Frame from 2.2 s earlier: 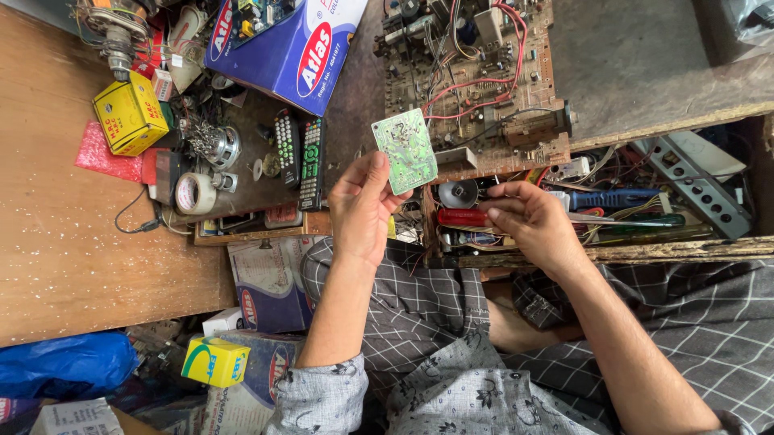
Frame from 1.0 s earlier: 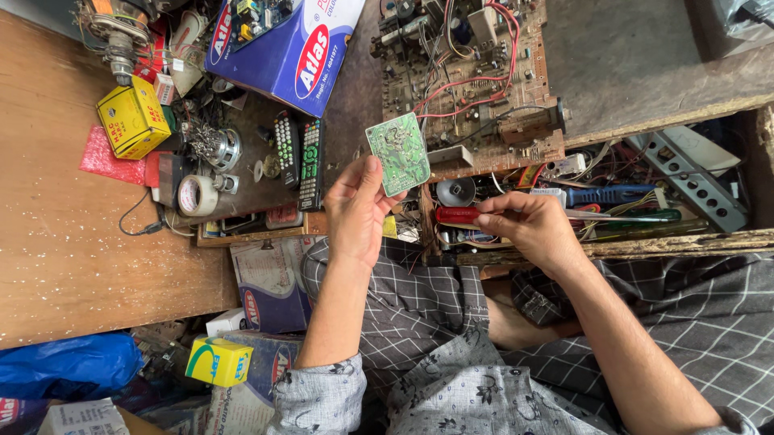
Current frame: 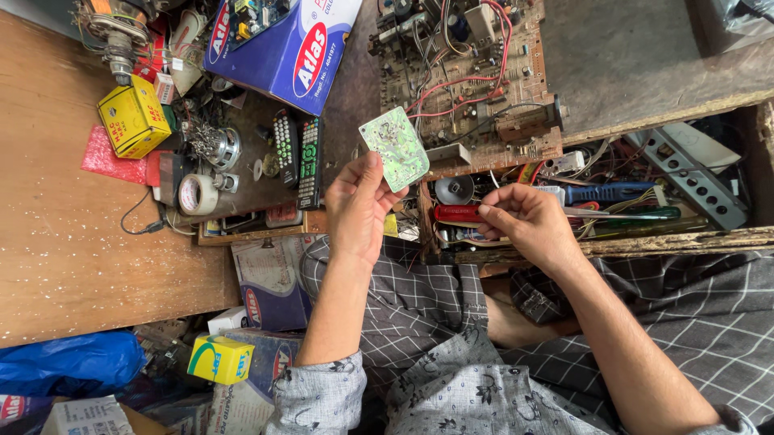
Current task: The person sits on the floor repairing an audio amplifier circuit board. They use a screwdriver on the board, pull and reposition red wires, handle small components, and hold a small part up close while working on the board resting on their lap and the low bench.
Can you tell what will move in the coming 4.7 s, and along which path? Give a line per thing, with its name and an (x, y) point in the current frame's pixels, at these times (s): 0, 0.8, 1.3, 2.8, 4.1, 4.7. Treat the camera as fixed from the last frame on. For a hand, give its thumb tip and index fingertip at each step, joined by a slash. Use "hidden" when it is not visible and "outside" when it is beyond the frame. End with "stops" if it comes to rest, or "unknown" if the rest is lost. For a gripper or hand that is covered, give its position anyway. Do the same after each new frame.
small green circuit board: (394, 149) (379, 148) (377, 147) (308, 32) (338, 60) (324, 77)
left hand: (371, 159)/(379, 163) (354, 160)/(379, 174) (351, 162)/(379, 174) (287, 45)/(302, 37) (310, 74)/(325, 60) (332, 91)/(324, 85)
right hand: (487, 208)/(484, 208) (485, 208)/(483, 216) (484, 208)/(482, 217) (499, 226)/(496, 221) (494, 226)/(492, 212) (526, 200)/(524, 183)

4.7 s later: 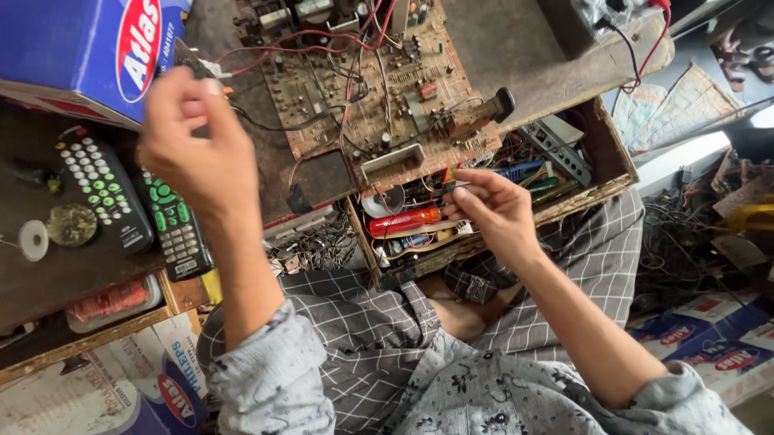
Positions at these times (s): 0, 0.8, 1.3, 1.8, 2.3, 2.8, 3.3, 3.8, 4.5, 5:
small green circuit board: (197, 66) (215, 91) stops
large brown circuit board with red wires: (360, 75) (368, 64) (369, 59) (393, 73) (409, 78) (414, 77) (413, 82) (397, 92) (385, 104) (401, 112)
left hand: (214, 87)/(199, 79) (407, 180)/(366, 137) (401, 173)/(378, 132) (420, 176)/(418, 147) (485, 224)/(446, 156) (480, 213)/(448, 160) (450, 203)/(446, 162) (442, 195)/(445, 165) (361, 215)/(384, 194) (374, 219)/(375, 202)
right hand: (463, 190)/(456, 174) (500, 141)/(497, 133) (509, 137)/(505, 130) (540, 154)/(535, 147) (588, 114)/(591, 108) (575, 127)/(575, 125) (574, 132)/(577, 128) (569, 139)/(575, 122) (556, 140)/(562, 136) (546, 166)/(547, 158)

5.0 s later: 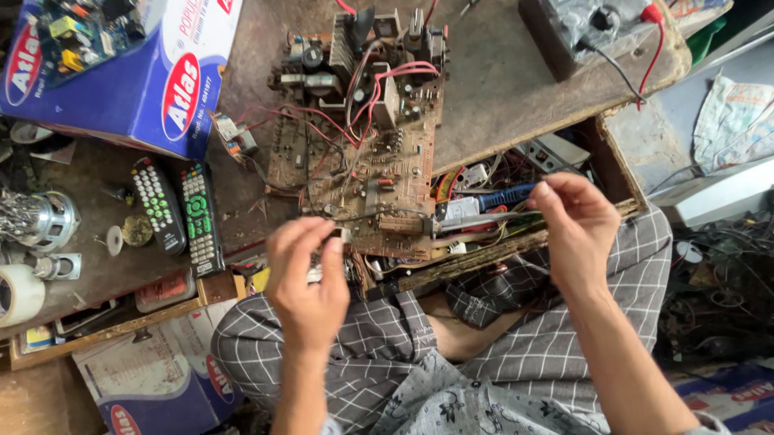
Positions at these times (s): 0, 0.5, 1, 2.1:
tiny dark electronic component: hidden (495, 238) (479, 237) (494, 286)
left hand: (337, 239)/(333, 225) (481, 244)/(481, 223) (470, 241)/(472, 231) (486, 292)/(489, 284)
right hand: (537, 190)/(539, 182) (510, 242)/(503, 230) (504, 248)/(503, 218) (506, 289)/(505, 271)

